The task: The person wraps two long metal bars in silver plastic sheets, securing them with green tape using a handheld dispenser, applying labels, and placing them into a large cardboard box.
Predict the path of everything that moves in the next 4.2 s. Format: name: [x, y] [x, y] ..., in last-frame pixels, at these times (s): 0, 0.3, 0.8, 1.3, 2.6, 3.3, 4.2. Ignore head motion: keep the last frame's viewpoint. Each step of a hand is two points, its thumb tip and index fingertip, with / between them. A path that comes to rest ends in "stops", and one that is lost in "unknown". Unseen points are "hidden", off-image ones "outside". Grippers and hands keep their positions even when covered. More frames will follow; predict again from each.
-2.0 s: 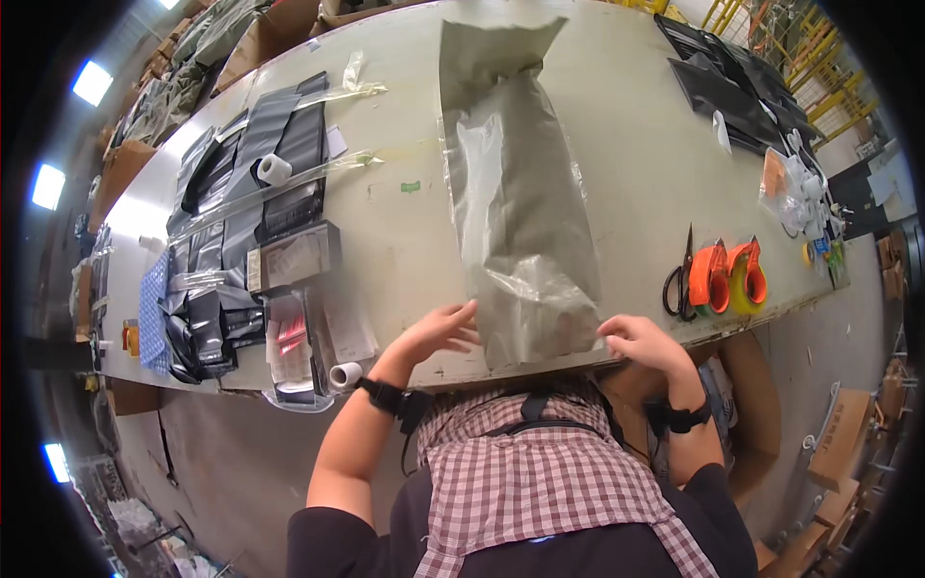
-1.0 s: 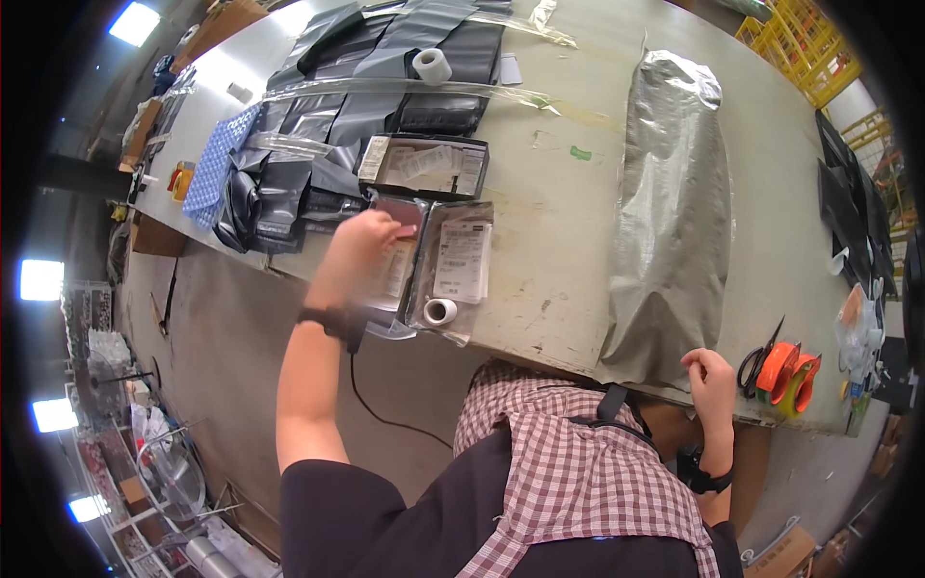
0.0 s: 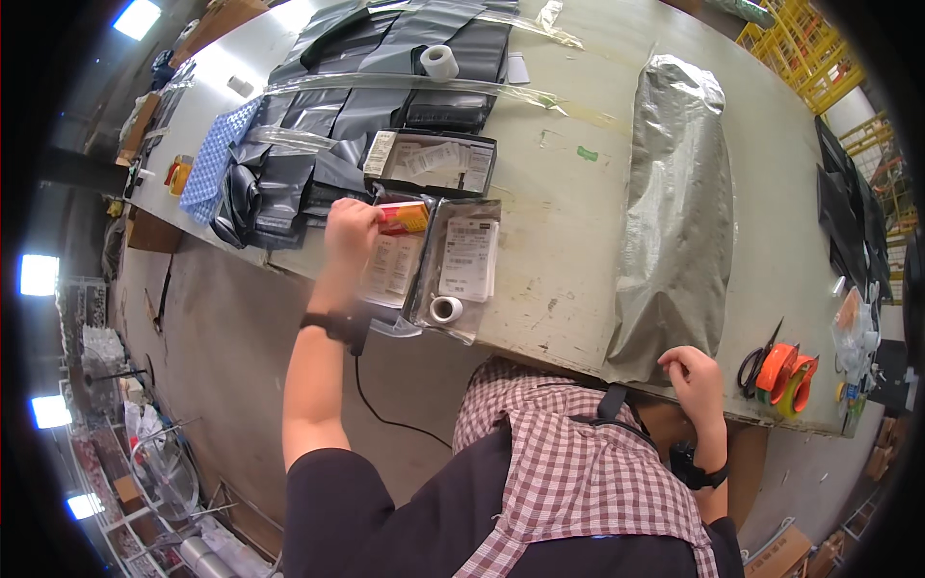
silver plastic-wrapped package: [676, 217] [676, 217] [676, 217] [676, 231] [663, 225] [666, 189] [644, 218]
yellow and red card: [400, 217] [570, 311] [631, 334] [660, 428] hidden hidden hidden
small white slip: hidden hidden [357, 214] [669, 447] hidden hidden hidden
left hand: [377, 218]/[380, 211] [542, 323]/[530, 315] [354, 223]/[345, 234] [627, 384]/[653, 344] [599, 286]/[637, 281] [602, 241]/[608, 249] [653, 332]/[674, 330]
right hand: [675, 356]/[668, 356] [572, 338]/[563, 326] [636, 351]/[626, 340] [675, 432]/[685, 407] [717, 372]/[718, 361] [706, 297]/[687, 302] [657, 347]/[675, 331]

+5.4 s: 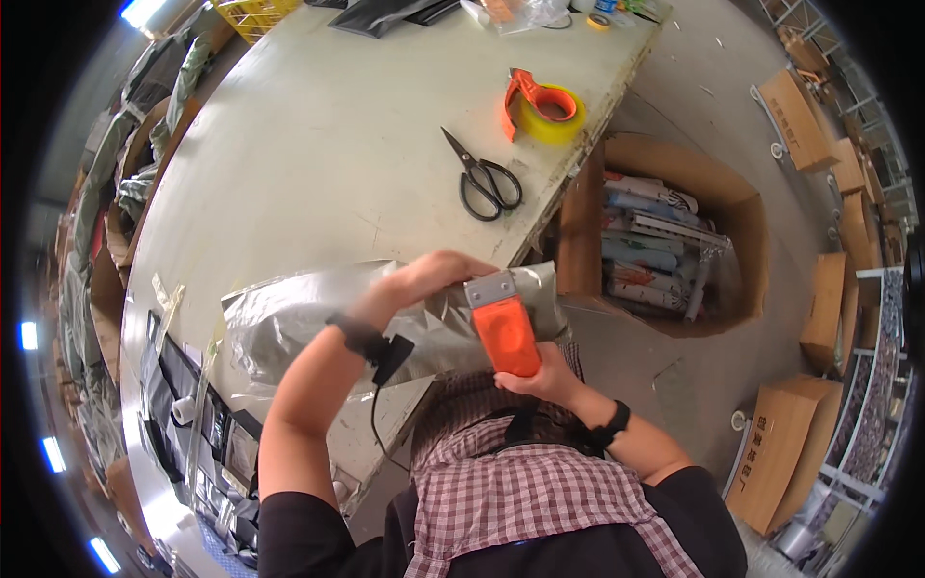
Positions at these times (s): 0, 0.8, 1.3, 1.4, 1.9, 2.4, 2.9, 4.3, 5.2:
silver plastic-wrapped package: [397, 321] [386, 314] [392, 312] [409, 320] [400, 271] [410, 269] [419, 294] [420, 289] [422, 267]
orange dispenser with green tape: [503, 329] [500, 371] [504, 398] [508, 395] [523, 378] [534, 379] [588, 247] [542, 380] [551, 352]
left hand: [484, 278]/[499, 273] [466, 262]/[465, 227] [465, 340]/[481, 289] [466, 374]/[498, 335] [473, 322]/[500, 281] [487, 323]/[512, 279] [490, 333]/[523, 290] [482, 340]/[503, 300] [483, 267]/[474, 209]
right hand: [499, 376]/[499, 358] [500, 387]/[492, 385] [536, 368]/[508, 371] [594, 293]/[539, 300] [580, 379]/[507, 368] [575, 394]/[513, 381] [598, 192]/[572, 215] [598, 325]/[549, 329] [565, 338]/[545, 352]

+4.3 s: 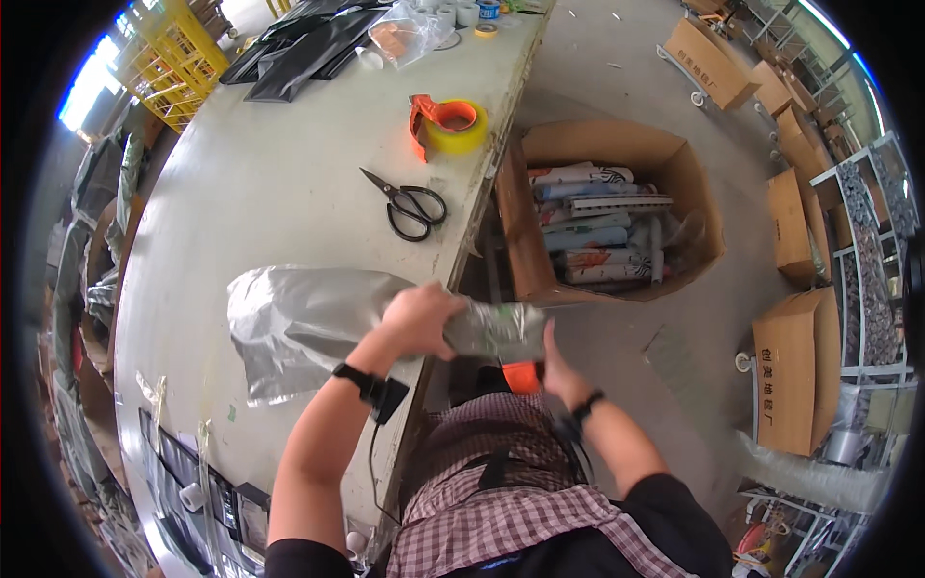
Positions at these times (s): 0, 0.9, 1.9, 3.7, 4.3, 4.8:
silver plastic-wrapped package: [373, 321] [366, 297] [326, 334] [360, 354] [368, 350] [377, 357]
orange dispenser with green tape: [520, 377] [520, 347] [369, 191] stops
orange dispenser with yellow tape: [447, 126] [447, 126] [447, 126] [447, 126] [472, 138] [441, 362]
left hand: [445, 353]/[453, 309] [421, 281]/[400, 231] [388, 411]/[397, 383] [449, 351]/[437, 304] [451, 354]/[450, 296] [412, 274]/[415, 308]
right hand: [558, 307]/[514, 328] [530, 330]/[516, 351] [386, 261]/[356, 291] [435, 210]/[463, 210] [461, 154]/[469, 154] [447, 421]/[438, 392]

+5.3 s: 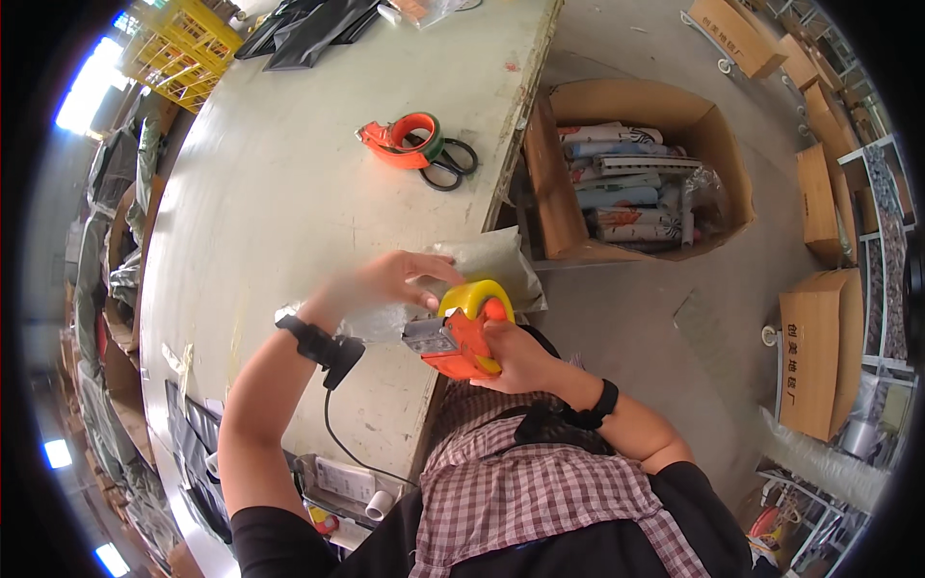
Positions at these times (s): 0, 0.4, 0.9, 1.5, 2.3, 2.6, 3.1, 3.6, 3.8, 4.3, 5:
silver plastic-wrapped package: [405, 301] [397, 310] [397, 310] [397, 310] [397, 275] [426, 271] [407, 249] [418, 288] [409, 270] [412, 276] [354, 322]
orange dispenser with yellow tape: [462, 332] [459, 337] [467, 334] [493, 342] [551, 262] [544, 183] [530, 337] [555, 208] [545, 341] [558, 332] [538, 147]
left hand: [443, 301]/[459, 282] [437, 290]/[451, 278] [441, 311]/[439, 309] [434, 272]/[436, 202] [458, 305]/[479, 265] [462, 311]/[490, 271] [463, 295]/[476, 248] [462, 319]/[478, 274] [460, 287]/[453, 243] [466, 273]/[451, 235] [383, 350]/[404, 320]
right hand: [476, 378]/[467, 344] [479, 372]/[475, 351] [474, 383]/[467, 348] [512, 345]/[484, 354] [649, 216]/[552, 217] [591, 128]/[540, 138] [578, 321]/[511, 335] [648, 201]/[543, 203] [595, 303]/[526, 317] [618, 327]/[552, 334] [536, 184]/[548, 160]

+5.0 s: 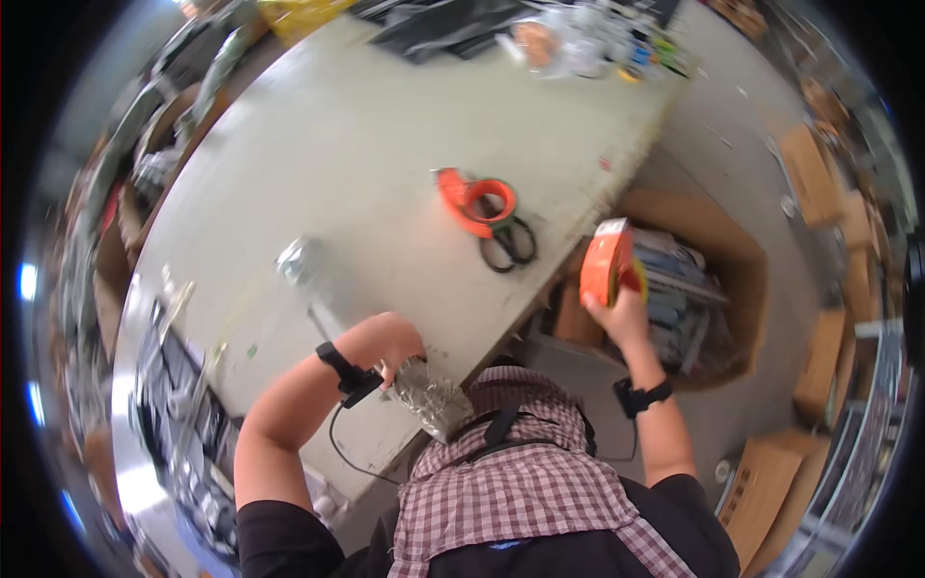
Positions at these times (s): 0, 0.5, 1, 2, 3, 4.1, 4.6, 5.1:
silver plastic-wrapped package: [369, 335] [379, 313] [359, 317] [313, 334] [313, 334] [313, 334] [334, 319] [274, 282]
orange dispenser with yellow tape: [610, 264] [570, 164] stops
white shipping label: hidden [297, 464] [304, 457] [297, 385] [301, 365] [330, 320] [343, 315] [277, 276]
left hand: [388, 377]/[416, 355] [332, 433]/[310, 429] [310, 453]/[310, 460] [315, 399]/[319, 393] [336, 408]/[340, 403] [403, 544]/[397, 545] [389, 344]/[332, 322] [383, 406]/[340, 385]
right hand: [590, 290]/[609, 271] [478, 237]/[471, 205] [376, 360]/[362, 289] [330, 403]/[326, 397] [332, 342]/[326, 332] [377, 294]/[339, 309] [408, 332]/[382, 303] [365, 317]/[316, 306]

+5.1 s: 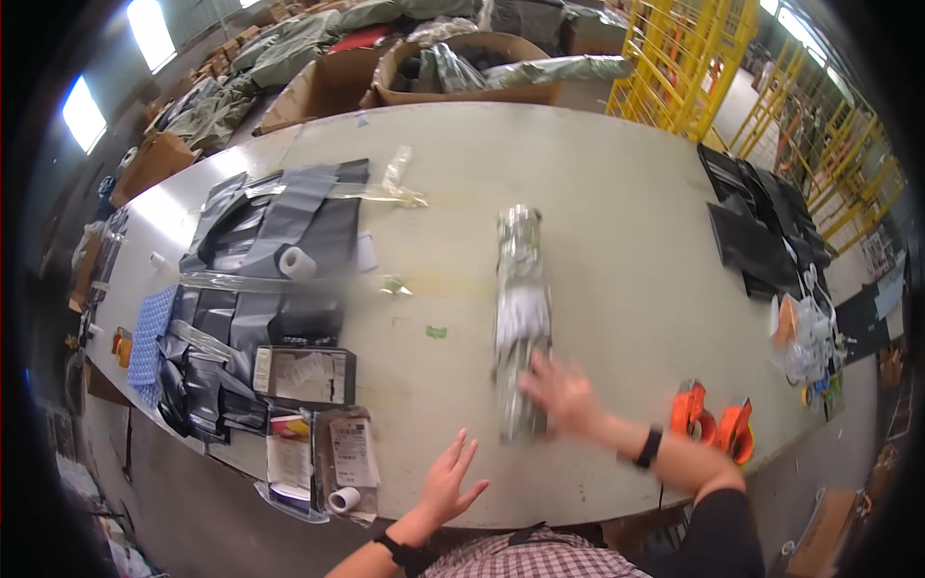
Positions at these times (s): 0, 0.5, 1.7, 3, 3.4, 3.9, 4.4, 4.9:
orange dispenser with yellow tape: [734, 432] [734, 432] [734, 432] [734, 432] [734, 432] [734, 438] outside outside
bundle of long white metal bars: hidden hidden [696, 553] [718, 525] [567, 457] [567, 457] [606, 458] [606, 458]
left hand: [490, 484]/[476, 440] [469, 529]/[478, 499] [564, 567]/[570, 565] outside/[715, 551] [592, 427]/[585, 423] [579, 516]/[621, 513] [682, 574]/[675, 561] outside
right hand: [539, 408]/[520, 366] [537, 388]/[529, 355] outside outside/[797, 562] [715, 437]/[715, 433] [716, 442]/[725, 452] outside outside

